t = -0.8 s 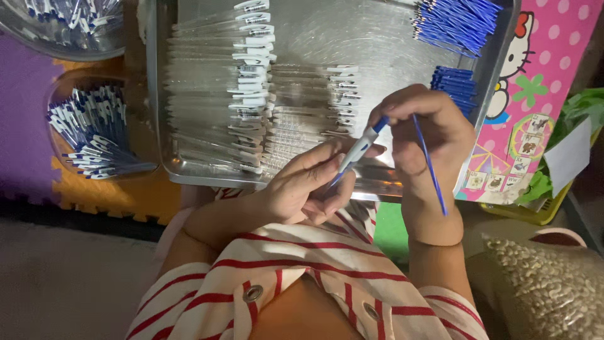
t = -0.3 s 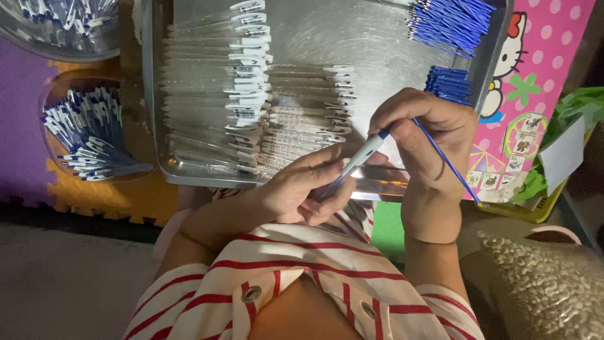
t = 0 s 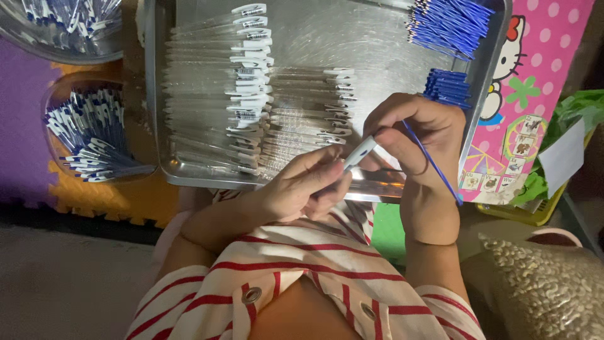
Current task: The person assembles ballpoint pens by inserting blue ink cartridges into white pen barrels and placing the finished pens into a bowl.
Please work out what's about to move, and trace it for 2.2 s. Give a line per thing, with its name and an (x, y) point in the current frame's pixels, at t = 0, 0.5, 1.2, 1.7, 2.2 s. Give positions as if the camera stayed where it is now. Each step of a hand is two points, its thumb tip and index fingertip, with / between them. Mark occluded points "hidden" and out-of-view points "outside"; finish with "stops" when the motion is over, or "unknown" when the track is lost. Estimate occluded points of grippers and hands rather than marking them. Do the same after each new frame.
clear pen barrel with white clip: (357, 156) (353, 170) (295, 153) (352, 114) (324, 103)
blue plastic pen plunger tube: (394, 132) (411, 129) (477, 115) (439, 103) (470, 111)
thin blue ink cartridge: (432, 161) (496, 168) (564, 167) (514, 146) (490, 152)
thin blue ink cartridge: (345, 175) (357, 168) (395, 138) (387, 124) (344, 115)
left hand: (339, 162)/(369, 157) (337, 171)/(370, 184) (295, 180)/(298, 174) (355, 146)/(352, 142) (340, 130)/(337, 136)
right hand: (370, 136)/(380, 133) (443, 104)/(430, 103) (530, 92)/(512, 91) (474, 82)/(464, 85) (480, 117)/(480, 113)

